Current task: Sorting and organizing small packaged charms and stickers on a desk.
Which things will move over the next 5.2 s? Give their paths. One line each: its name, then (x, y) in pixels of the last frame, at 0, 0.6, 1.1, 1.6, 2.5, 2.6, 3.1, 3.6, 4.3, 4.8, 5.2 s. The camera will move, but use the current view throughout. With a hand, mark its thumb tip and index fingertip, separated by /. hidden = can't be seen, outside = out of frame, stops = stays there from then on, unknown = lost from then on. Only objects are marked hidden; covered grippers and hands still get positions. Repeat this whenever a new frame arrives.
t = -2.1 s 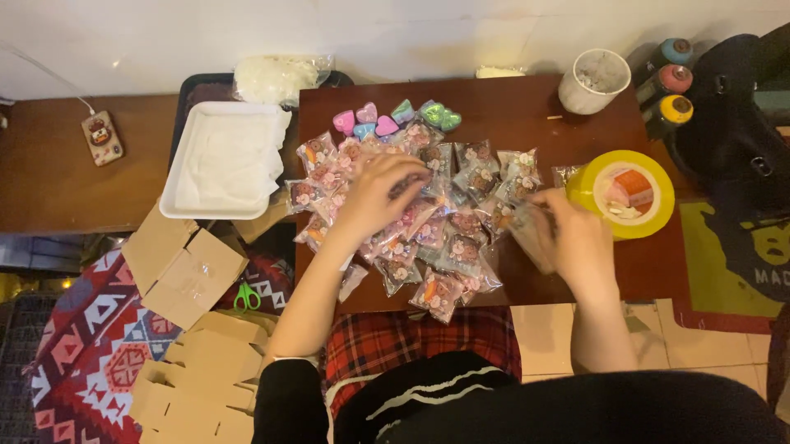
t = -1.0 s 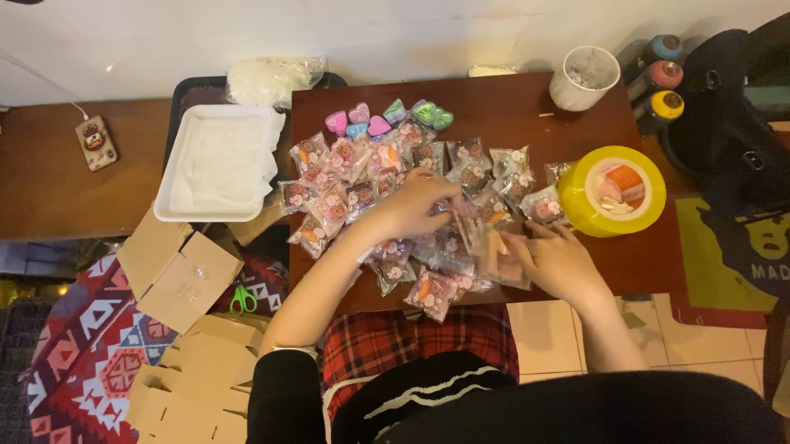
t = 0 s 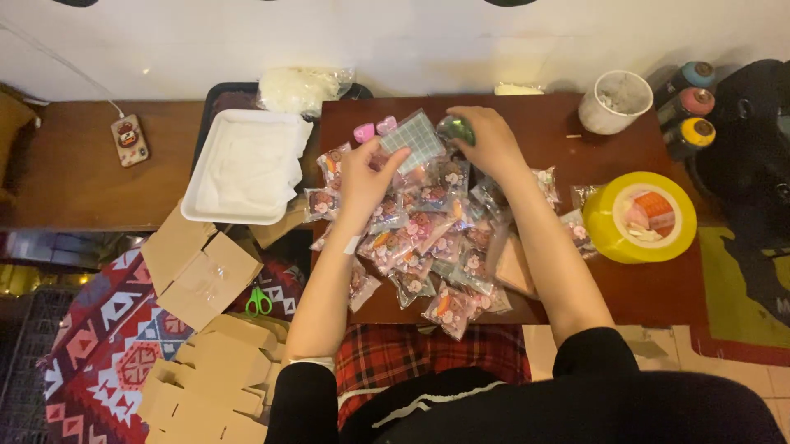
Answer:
green plaid bag: (412, 141) (420, 152) (417, 154) (425, 158) (427, 162) (428, 165) (436, 174) (434, 176) (430, 182) (435, 178) (436, 179)
green heart charm: (453, 128) (456, 171) (443, 181) hidden hidden hidden hidden hidden hidden hidden hidden
left hand: (407, 152)/(397, 152) (410, 154)/(409, 148) (416, 160)/(413, 151) (424, 170)/(423, 162) (439, 189)/(430, 157) (441, 195)/(433, 163) (437, 185)/(436, 156) (440, 185)/(426, 165) (445, 195)/(442, 170) (440, 189)/(440, 166) (437, 189)/(431, 169)
right hand: (455, 142)/(451, 108) (461, 186)/(482, 147) (457, 192)/(470, 165) (462, 183)/(469, 158) (460, 185)/(456, 168) (458, 188)/(458, 173) (464, 181)/(470, 173) (466, 182)/(469, 167) (456, 189)/(458, 180) (475, 177)/(487, 163) (448, 198)/(458, 169)

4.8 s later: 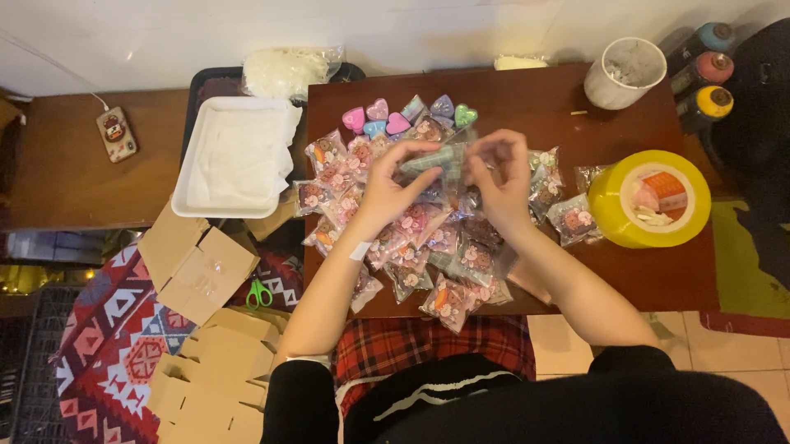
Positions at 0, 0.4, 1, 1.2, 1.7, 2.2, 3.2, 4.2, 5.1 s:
stack of empty packaging bags: (525, 279) (525, 279) (525, 279) (525, 279) (525, 279) (525, 279) (525, 279) (525, 279) (565, 285)
green plaid bag: (431, 163) (431, 164) (443, 165) (437, 169) (432, 170) (447, 174) (446, 187) (456, 168) (530, 130)
left hand: (437, 174)/(436, 149) (433, 174)/(427, 153) (430, 165)/(432, 157) (425, 162)/(426, 156) (417, 158)/(417, 153) (431, 167)/(427, 156) (428, 169)/(434, 159) (427, 169)/(426, 133) (412, 162)/(415, 145)
right hand: (473, 160)/(487, 144) (445, 184)/(454, 153) (456, 173)/(463, 159) (446, 182)/(454, 159) (447, 181)/(455, 163) (471, 161)/(497, 135) (474, 168)/(468, 167) (487, 163)/(490, 136) (558, 262)/(556, 236)

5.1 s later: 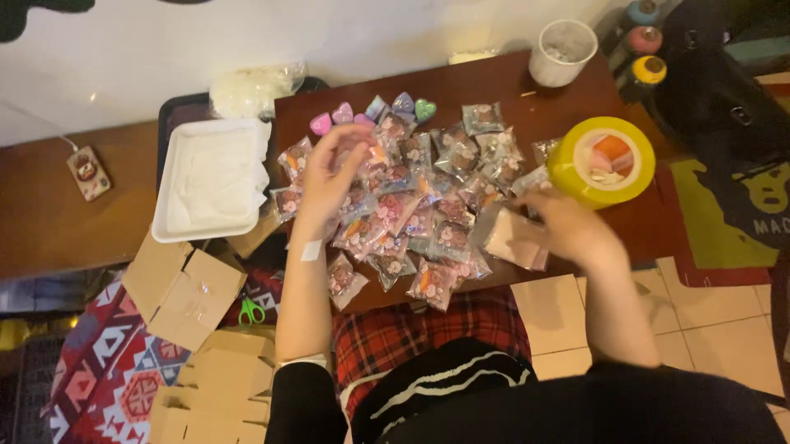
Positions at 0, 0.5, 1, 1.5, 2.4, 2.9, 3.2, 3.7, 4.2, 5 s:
stack of empty packaging bags: (516, 239) (519, 237) (503, 223) (503, 220) (475, 226) stops
peach plaid bag: (504, 234) (504, 227) (489, 215) (397, 145) (344, 129) (342, 134) (360, 151) (361, 161) (366, 167) (376, 176)
green heart charm: (425, 110) (425, 110) (425, 110) (425, 110) (414, 107) (377, 139) (383, 147) (391, 158) (399, 168) (405, 167)
left hand: (366, 148)/(368, 132) (468, 208)/(472, 183) (481, 211)/(489, 191) (398, 156)/(396, 150) (354, 144)/(347, 130) (351, 151)/(348, 140) (372, 166)/(371, 151) (379, 174)/(378, 157) (383, 176)/(378, 151) (400, 194)/(389, 163)
right hand: (517, 230)/(513, 206) (513, 212)/(514, 204) (520, 195)/(507, 185) (489, 234)/(493, 208) (412, 125)/(410, 82) (385, 172)/(373, 147) (403, 179)/(402, 153) (399, 186)/(409, 162) (398, 184)/(401, 145) (407, 180)/(414, 148)

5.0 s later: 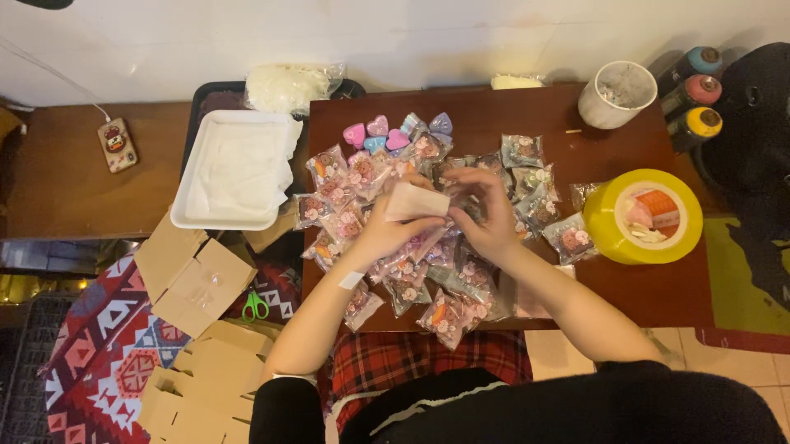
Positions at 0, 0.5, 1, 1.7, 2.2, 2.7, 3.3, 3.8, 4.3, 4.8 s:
peach plaid bag: (417, 202) (444, 208) (426, 190) (433, 197) (435, 204) (440, 206) (450, 206) (442, 208) (446, 208) (445, 201)
left hand: (439, 224)/(433, 191) (434, 210)/(435, 196) (427, 200)/(422, 189) (437, 210)/(430, 184) (434, 212)/(424, 181) (435, 210)/(424, 193) (431, 207)/(429, 193) (436, 213)/(434, 190) (430, 205)/(426, 190) (417, 191)/(413, 187)
right hand: (450, 211)/(462, 181) (472, 189)/(485, 166) (455, 203)/(475, 164) (459, 208)/(484, 163) (459, 200)/(468, 176) (464, 194)/(463, 189) (473, 192)/(490, 173) (461, 202)/(480, 178) (468, 196)/(488, 182) (467, 193)/(472, 178)

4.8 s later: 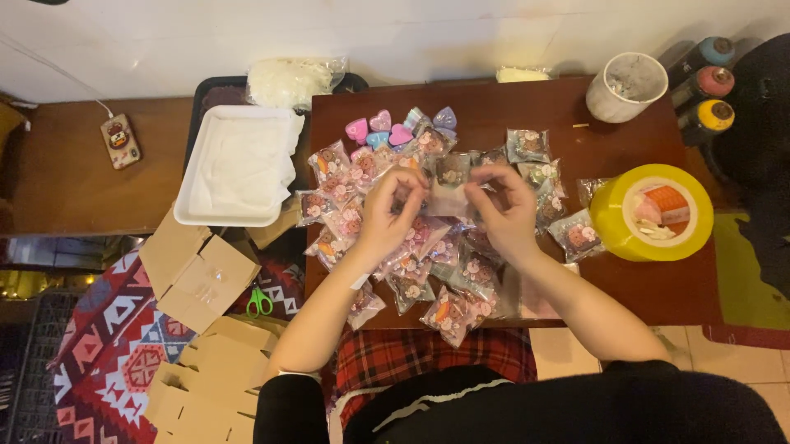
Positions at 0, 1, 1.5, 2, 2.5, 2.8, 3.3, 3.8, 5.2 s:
peach plaid bag: (448, 197) (444, 208) (448, 169) (437, 187) (444, 199) (444, 200) (447, 207) (450, 206) (492, 157)
left hand: (420, 188)/(415, 183) (437, 209)/(436, 195) (420, 189)/(423, 188) (426, 194)/(422, 178) (426, 196)/(423, 193) (426, 195)/(423, 193) (430, 199)/(425, 195) (429, 201)/(426, 175) (422, 186)/(417, 151)
right hand: (471, 189)/(476, 174) (460, 201)/(475, 181) (454, 208)/(470, 172) (454, 209)/(459, 184) (470, 191)/(466, 187) (468, 194)/(470, 180) (471, 192)/(470, 176) (473, 189)/(476, 176) (509, 171)/(519, 151)

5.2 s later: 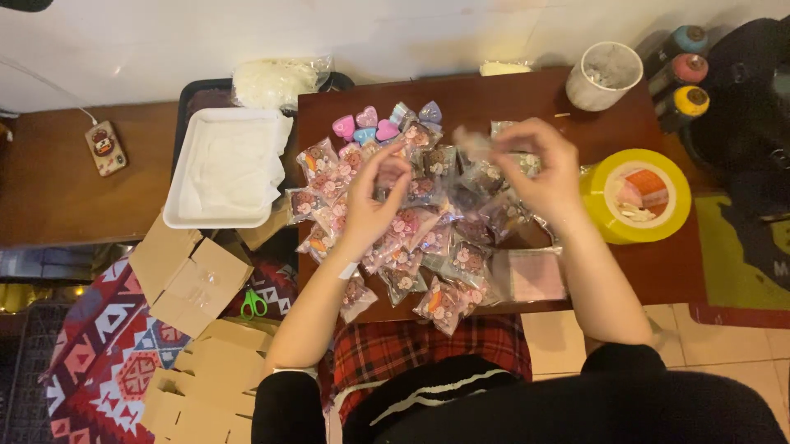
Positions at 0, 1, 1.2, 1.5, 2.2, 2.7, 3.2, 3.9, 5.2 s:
stack of empty packaging bags: (531, 275) (528, 296) (532, 288) (527, 297) (527, 277) (522, 291) stops
peach plaid bag: (475, 147) (522, 171) stops
pink plaid bag: (536, 275) (532, 297) (533, 287) (527, 294) (408, 260) (364, 164) (364, 166) (379, 179) (380, 191)
purple heart charm: (430, 112) (430, 112) (430, 112) (430, 112) (430, 112) (430, 112) (452, 105) (423, 171) (413, 192)
left hand: (408, 178)/(401, 144) (372, 294)/(350, 261) (384, 280)/(360, 255) (487, 288)/(483, 252) (400, 251)/(403, 245) (365, 166)/(356, 161) (364, 165)/(362, 155) (384, 184)/(378, 172) (398, 205)/(391, 185)
right hand: (491, 158)/(501, 138) (546, 274)/(547, 251) (543, 250)/(550, 238) (529, 244)/(538, 232) (522, 268)/(524, 257) (455, 134)/(445, 106) (458, 123)/(454, 92) (436, 182)/(433, 169) (421, 210)/(418, 180)

